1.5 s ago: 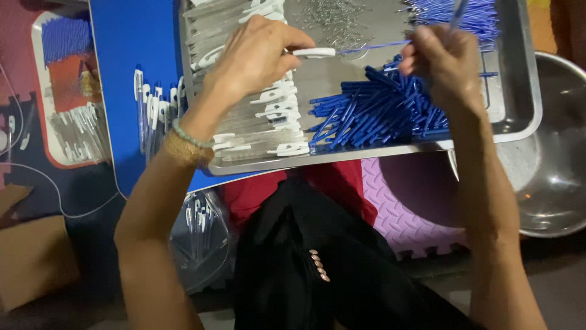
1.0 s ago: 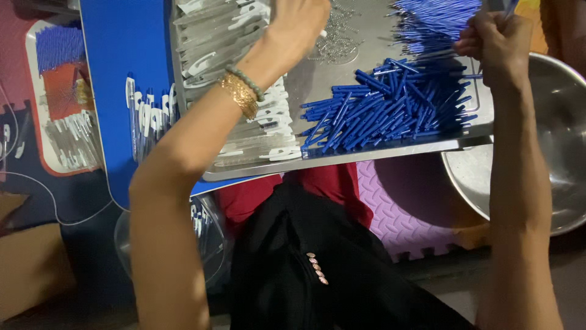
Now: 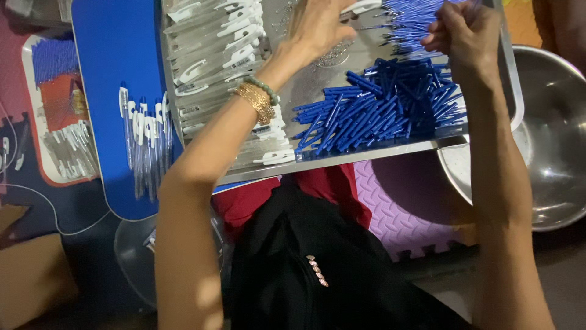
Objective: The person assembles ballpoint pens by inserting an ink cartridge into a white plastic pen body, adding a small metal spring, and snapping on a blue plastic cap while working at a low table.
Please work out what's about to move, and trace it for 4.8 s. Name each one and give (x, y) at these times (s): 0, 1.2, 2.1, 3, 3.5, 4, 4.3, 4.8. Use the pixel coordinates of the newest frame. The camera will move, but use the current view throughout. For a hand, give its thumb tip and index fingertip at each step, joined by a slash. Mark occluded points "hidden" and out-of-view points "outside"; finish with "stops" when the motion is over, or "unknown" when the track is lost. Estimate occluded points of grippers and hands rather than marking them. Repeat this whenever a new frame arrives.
assembled clear pen with white clip and blue button: (473, 9) (512, 32) (483, 62) (426, 95) (330, 87) (325, 97) (329, 98) (335, 98)
clear pen barrel with white clip: (341, 12) (209, 18) hidden hidden hidden hidden hidden hidden
clear pen barrel with white clip: (126, 126) (126, 126) (126, 125) (125, 116) (228, 116) (249, 122) (254, 120) (263, 128)
blue plastic pen plunger: hidden hidden hidden hidden (216, 53) (246, 59) (254, 60) (262, 64)
left hand: (359, 34)/(361, 10) (230, 23)/(222, 21) (135, 139)/(124, 123) (148, 133)/(148, 107) (232, 124)/(241, 92) (252, 132)/(259, 95) (260, 129)/(263, 98) (271, 134)/(267, 97)
right hand: (443, 3)/(432, 20) (473, 46)/(461, 49) (444, 66)/(437, 69) (417, 88)/(375, 101) (274, 104)/(284, 93) (260, 105)/(269, 99) (268, 103)/(277, 98) (271, 105)/(282, 102)

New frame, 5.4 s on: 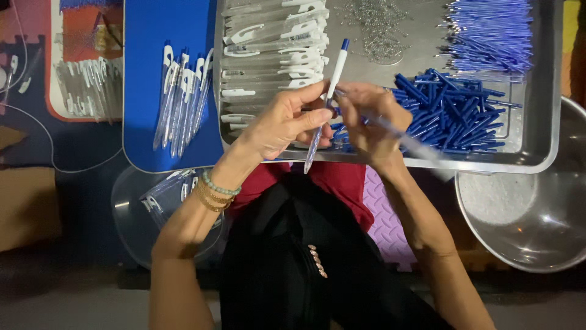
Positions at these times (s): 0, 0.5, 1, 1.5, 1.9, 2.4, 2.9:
assembled clear pen with white clip and blue button: (394, 131) (462, 57) (410, 47) (484, 34) (517, 40) (451, 76) (521, 40)
clear pen barrel with white clip: (325, 110) (325, 125) (331, 139) (329, 151) (326, 154) (326, 142) (364, 109)
blue plastic pen plunger: (345, 45) (355, 67) (367, 88) (419, 66) (453, 62) hidden hidden
thin blue ink cartridge: hidden hidden hidden (369, 107) (370, 110) (367, 98) (451, 60)
left hand: (332, 115)/(334, 81) (331, 131)/(346, 91) (341, 147)/(359, 91) (342, 158)/(362, 102) (339, 160)/(359, 109) (342, 145)/(361, 95) (382, 117)/(404, 72)
right hand: (337, 96)/(346, 98) (401, 62)/(379, 65) (376, 73)/(364, 87) (454, 35)/(439, 45) (487, 37)/(470, 53) (428, 98)/(417, 85) (497, 37)/(483, 48)

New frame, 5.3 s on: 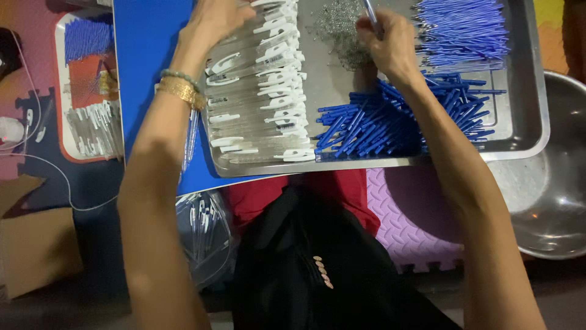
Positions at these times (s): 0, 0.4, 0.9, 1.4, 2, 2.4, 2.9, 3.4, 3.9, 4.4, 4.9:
assembled clear pen with white clip and blue button: (373, 18) (375, 14) (377, 8) (455, 13) (445, 45) (455, 78) (386, 97) (385, 106) (387, 108) (361, 155) (396, 48)
clear pen barrel with white clip: (156, 121) (156, 121) (156, 121) (156, 121) (155, 122) (171, 115) (289, 111) (295, 117) (299, 117) (307, 115) (316, 128)
blue plastic pen plunger: hidden hidden hidden hidden (156, 80) (150, 56) (300, 48) (306, 55) (310, 59) (323, 53) (346, 77)
left hand: (253, 11)/(252, 4) (278, 1)/outside unknown
right hand: (362, 28)/(359, 22) (366, 32)/(361, 22) (365, 25)/(360, 20) (435, 29)/(403, 46) (428, 65)/(399, 81) (447, 77)/(410, 88) (324, 104)/(337, 93) (316, 99)/(330, 97) (322, 100)/(334, 97) (316, 116)/(323, 118) (358, 75)/(343, 66)

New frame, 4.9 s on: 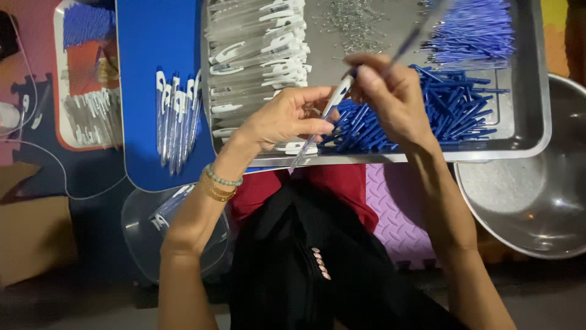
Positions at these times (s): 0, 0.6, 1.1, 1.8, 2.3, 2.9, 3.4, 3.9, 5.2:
assembled clear pen with white clip and blue button: (406, 44) (432, 34) (436, 42) (391, 70) (398, 61) (416, 30) (474, 5) (537, 13) (534, 65)
clear pen barrel with white clip: (321, 123) (320, 149) (316, 156) (315, 152) (316, 145) (319, 146) (317, 142) (313, 116) (214, 24)
blue plastic pen plunger: (353, 72) (381, 76) (392, 80) hidden hidden hidden hidden hidden hidden
thin blue ink cartridge: hidden (351, 109) (345, 113) (343, 106) (349, 96) (361, 90) (392, 63) hidden hidden
left hand: (332, 132)/(345, 93) (329, 156)/(350, 102) (323, 163)/(341, 109) (325, 153)/(342, 99) (327, 146)/(341, 93) (329, 151)/(342, 102) (327, 147)/(352, 98) (326, 127)/(352, 77) (229, 25)/(242, 2)
right hand: (366, 70)/(351, 61) (407, 39)/(401, 51) (402, 60)/(399, 65) (373, 86)/(374, 89) (372, 79)/(356, 74) (392, 48)/(386, 49) (445, 8)/(443, 26) (515, 1)/(520, 5) (514, 69)/(511, 64)

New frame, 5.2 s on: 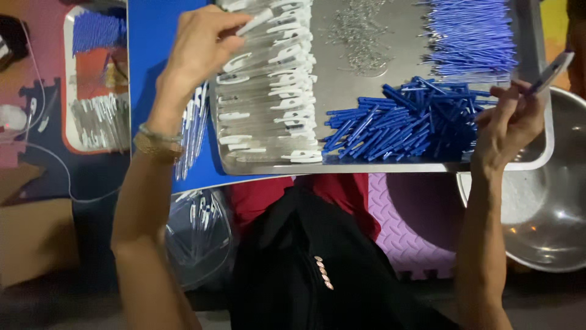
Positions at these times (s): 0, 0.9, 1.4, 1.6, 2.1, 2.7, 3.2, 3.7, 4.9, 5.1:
assembled clear pen with white clip and blue button: (538, 84) hidden hidden hidden hidden (507, 126) (427, 110) (366, 100) (370, 152) (391, 125)
clear pen barrel with white clip: hidden (164, 115) (164, 115) (164, 115) (164, 115) (159, 123) (234, 116) (281, 123) (307, 131) (307, 133)
blue plastic pen plunger: hidden hidden hidden hidden hidden (159, 78) (232, 54) (289, 63) (321, 71) (328, 74)
left hand: (242, 38)/(256, 18) (276, 145)/(281, 135) (203, 128)/(199, 112) (156, 128)/(148, 113) (175, 127)/(157, 113) (162, 127)/(160, 116) (243, 123)/(248, 101) (291, 129)/(291, 97) (320, 131)/(322, 104) (320, 135)/(325, 109)
right hand: (519, 87)/(516, 82) (508, 93)/(501, 93) (512, 94)/(499, 92) (511, 100)/(490, 97) (494, 112)/(489, 107) (498, 125)/(456, 121) (388, 108)/(387, 110) (313, 101)/(324, 96) (318, 121)/(330, 125) (330, 114)/(339, 116)

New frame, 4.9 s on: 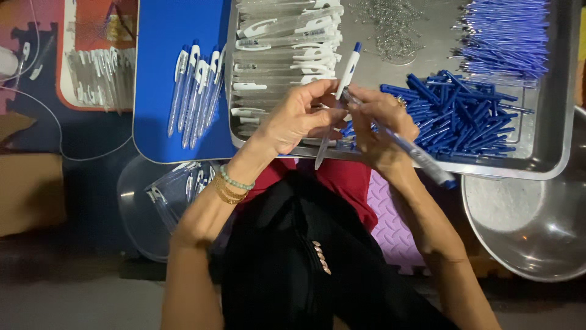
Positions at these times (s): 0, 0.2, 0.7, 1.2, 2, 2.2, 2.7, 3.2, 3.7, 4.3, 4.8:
assembled clear pen with white clip and blue button: (399, 140) (430, 113) (401, 149) (425, 47) (408, 86) (435, 80) (405, 58) (483, 43) (543, 43) (577, 51) outside
clear pen barrel with white clip: (335, 110) (336, 112) (335, 117) (345, 128) (333, 131) (332, 121) (341, 57) (352, 62) (355, 52) hidden hidden
blue plastic pen plunger: (357, 47) (366, 51) (366, 59) (386, 78) hidden hidden hidden hidden hidden hidden hidden
thin blue ink cartridge: hidden hidden hidden hidden hidden hidden hidden (393, 59) (446, 51) (504, 47) (495, 80)
left hand: (347, 113)/(350, 84) (347, 116)/(354, 89) (344, 120)/(352, 95) (350, 137)/(372, 96) (345, 132)/(365, 83) (347, 122)/(368, 80) (342, 55)/(363, 49) (354, 70)/(373, 58) (360, 64)/(377, 48) unknown
right hand: (348, 101)/(361, 106) (365, 94)/(373, 97) (359, 110)/(361, 118) (389, 67)/(377, 80) (401, 101)/(413, 106) (405, 88)/(414, 92) (382, 53)/(355, 60) (438, 46)/(424, 57) (500, 37)/(485, 50) (545, 35)/(532, 42) (551, 44)/(540, 49)

